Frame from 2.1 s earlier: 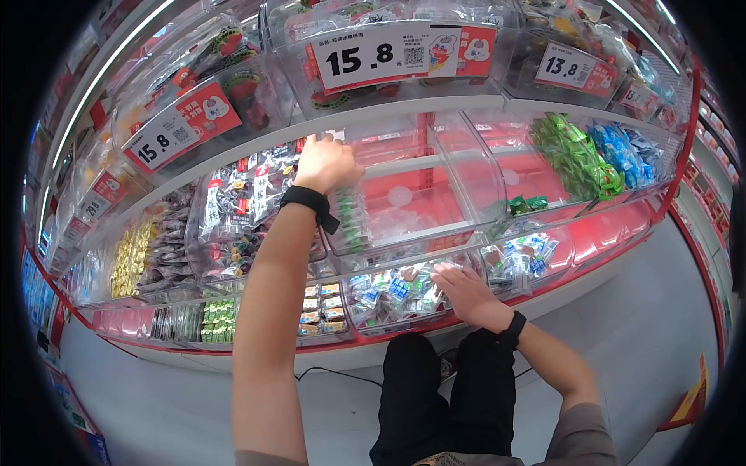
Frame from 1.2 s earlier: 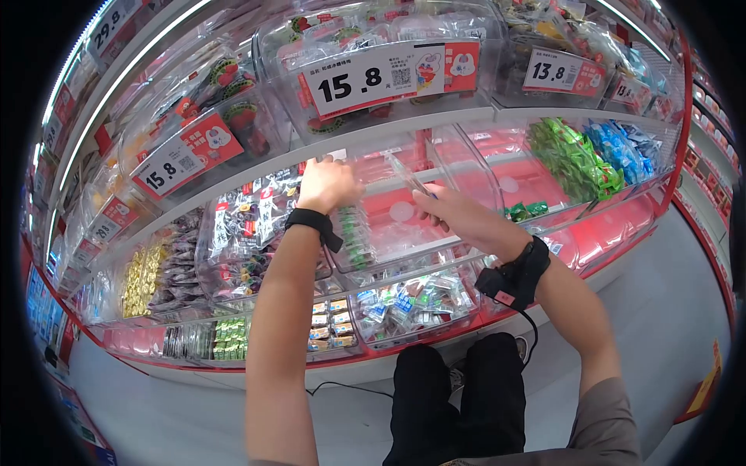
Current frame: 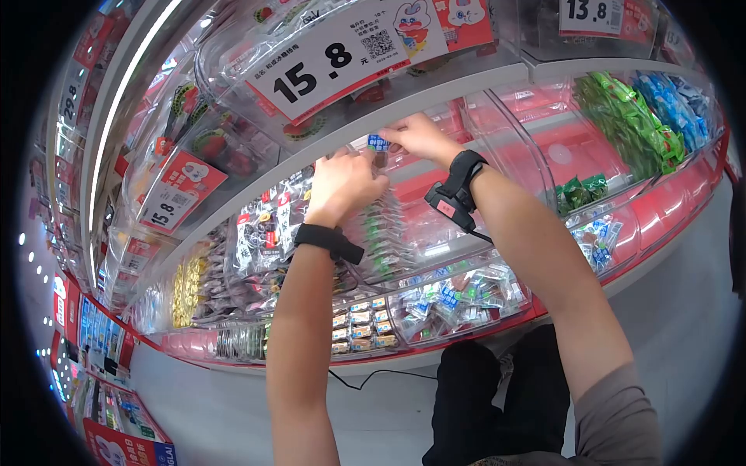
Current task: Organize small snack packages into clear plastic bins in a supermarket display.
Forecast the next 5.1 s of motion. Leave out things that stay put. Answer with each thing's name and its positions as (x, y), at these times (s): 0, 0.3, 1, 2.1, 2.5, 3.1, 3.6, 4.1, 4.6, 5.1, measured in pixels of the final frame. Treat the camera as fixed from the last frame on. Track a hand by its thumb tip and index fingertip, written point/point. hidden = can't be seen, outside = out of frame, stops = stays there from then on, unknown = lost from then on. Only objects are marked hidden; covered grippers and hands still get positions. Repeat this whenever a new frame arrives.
clear snack packet with blue label: (378, 150) (379, 146) (387, 137) (377, 162) hidden hidden hidden hidden hidden hidden
right hand: (376, 133)/(382, 135) (376, 127)/(381, 129) (400, 105)/(396, 112) (388, 171)/(379, 162) (384, 183)/(368, 168) (439, 239)/(430, 227) (425, 282)/(439, 271) (442, 292)/(447, 271) (482, 266)/(487, 256) (490, 294)/(499, 276)

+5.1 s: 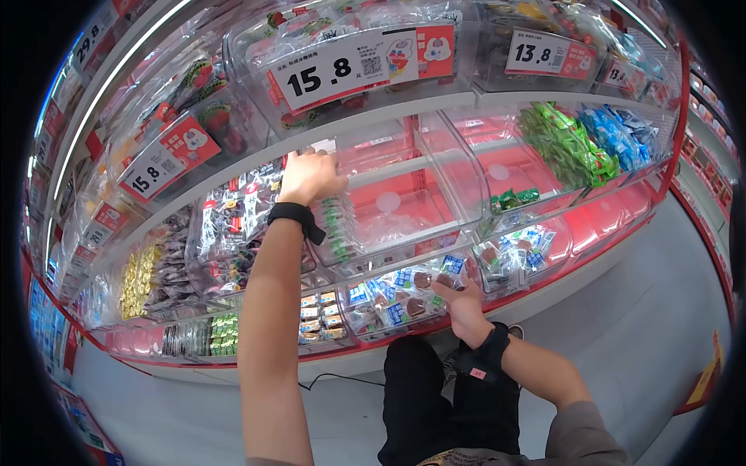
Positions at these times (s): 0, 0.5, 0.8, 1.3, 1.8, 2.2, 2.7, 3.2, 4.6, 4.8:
bunch of blue-label snack packets: (436, 280) (453, 282) (457, 310) (423, 182) (395, 222) stops
small bunch of clear snack packets: hidden hidden hidden hidden hidden hidden (411, 289) (458, 210) (404, 187) (404, 187)
right hand: (433, 286)/(440, 271) (459, 283)/(468, 275) (479, 301)/(479, 287) (437, 198)/(457, 168) (422, 309)/(426, 279) (413, 313)/(412, 266) (419, 292)/(409, 277) (444, 251)/(440, 203) (427, 292)/(426, 291) (440, 299)/(424, 295)

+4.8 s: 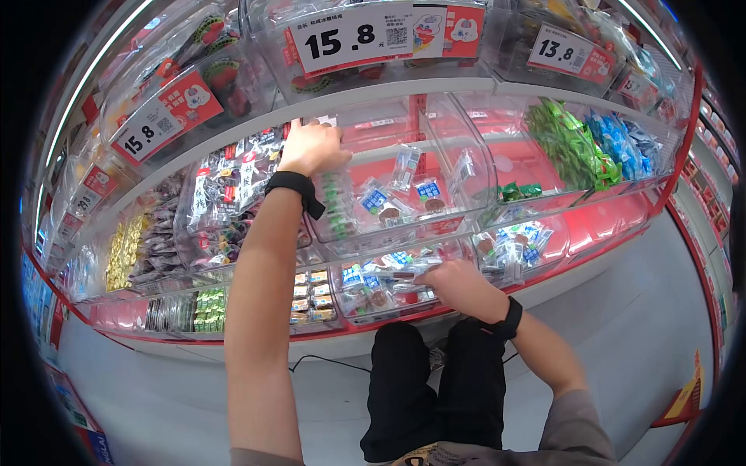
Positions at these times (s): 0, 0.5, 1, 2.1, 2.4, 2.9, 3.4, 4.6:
clear snack packet with blue label: (408, 277) (392, 137) (394, 169) (394, 169) hidden hidden hidden hidden
handful of blue-label snack packets: hidden hidden hidden (457, 248) (416, 146) (388, 165) (388, 165) hidden
clear snack packet with blue label: hidden hidden hidden hidden hidden (386, 144) (373, 126) (345, 124)
right hand: (437, 286)/(420, 280) (434, 179)/(431, 162) (402, 283)/(390, 263) (442, 229)/(444, 216) (417, 141)/(422, 137) (388, 125)/(384, 118) (386, 88)/(390, 86) (340, 114)/(339, 103)

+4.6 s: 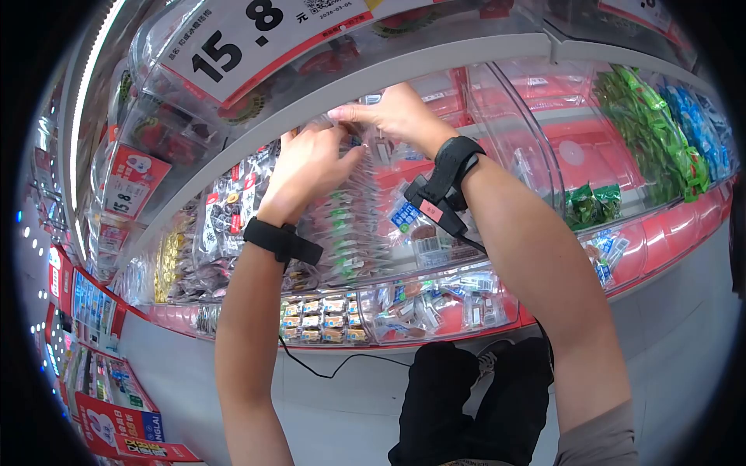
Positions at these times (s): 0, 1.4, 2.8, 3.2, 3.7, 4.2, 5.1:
clear snack packet with blue label: hidden (361, 117) (368, 140) (364, 148) hidden hidden hidden
clear snack packet with blue label: hidden hidden hidden hidden (386, 117) (374, 114) (364, 109)
left hand: (359, 151)/(340, 142) (334, 141)/(333, 117) (340, 147)/(336, 146) (342, 146)/(337, 134) stops
right hand: (332, 116)/(339, 97) (374, 115)/(362, 108) (382, 143)/(380, 135) (374, 164)/(351, 143) (416, 72)/(414, 66) (400, 103)/(388, 100) (388, 101)/(388, 91)

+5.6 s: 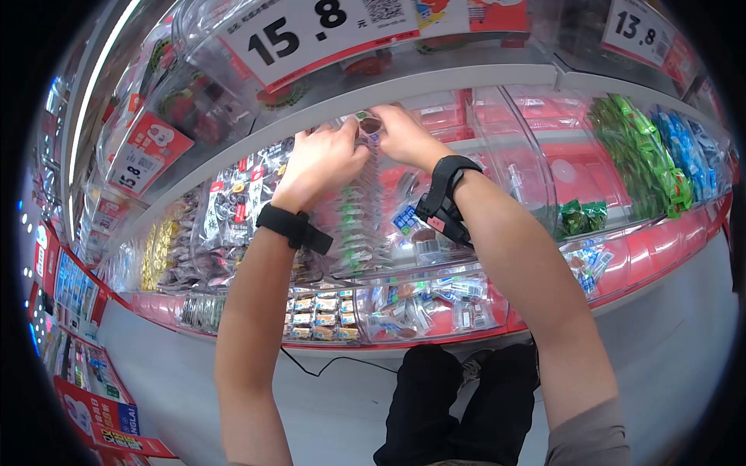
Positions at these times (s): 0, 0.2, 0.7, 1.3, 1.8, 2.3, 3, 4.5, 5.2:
clear snack packet with blue label: hidden hidden hidden hidden hidden (399, 122) hidden (371, 126) hidden
left hand: (356, 150)/(348, 135) (368, 148)/(355, 137) (357, 126)/(353, 118) (368, 128)/(357, 128) (365, 129)/(349, 132) (362, 127)/(347, 131) (364, 132)/(347, 137) (363, 116)/(351, 122) (361, 125)/(363, 121)
right hand: (376, 138)/(356, 105) (379, 144)/(366, 102) (376, 160)/(365, 124) (375, 147)/(371, 119) (411, 168)/(417, 158) (401, 89)/(406, 81) (390, 82)/(397, 77) (369, 112)/(367, 105) (424, 136)/(425, 136)

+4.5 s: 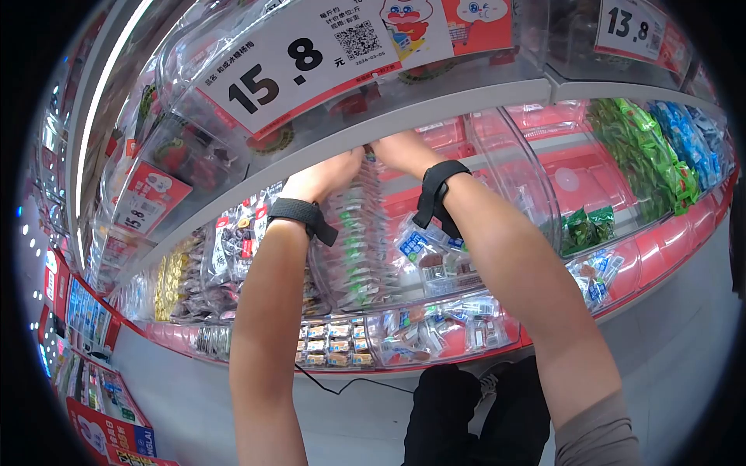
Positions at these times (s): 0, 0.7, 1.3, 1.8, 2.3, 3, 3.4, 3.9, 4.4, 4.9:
clear snack packet with blue label: hidden hidden (403, 141) (397, 143) (391, 145) (420, 177) (401, 200) (397, 138) (378, 152) (371, 152)
right hand: (366, 138)/(364, 131) (424, 158)/(425, 157) (384, 112)/(390, 107) (401, 91)/(396, 97) (402, 144)/(406, 146) (438, 148)/(433, 139) (421, 173)/(414, 163) (423, 109)/(421, 102) (389, 156)/(385, 152) (377, 159)/(372, 152)

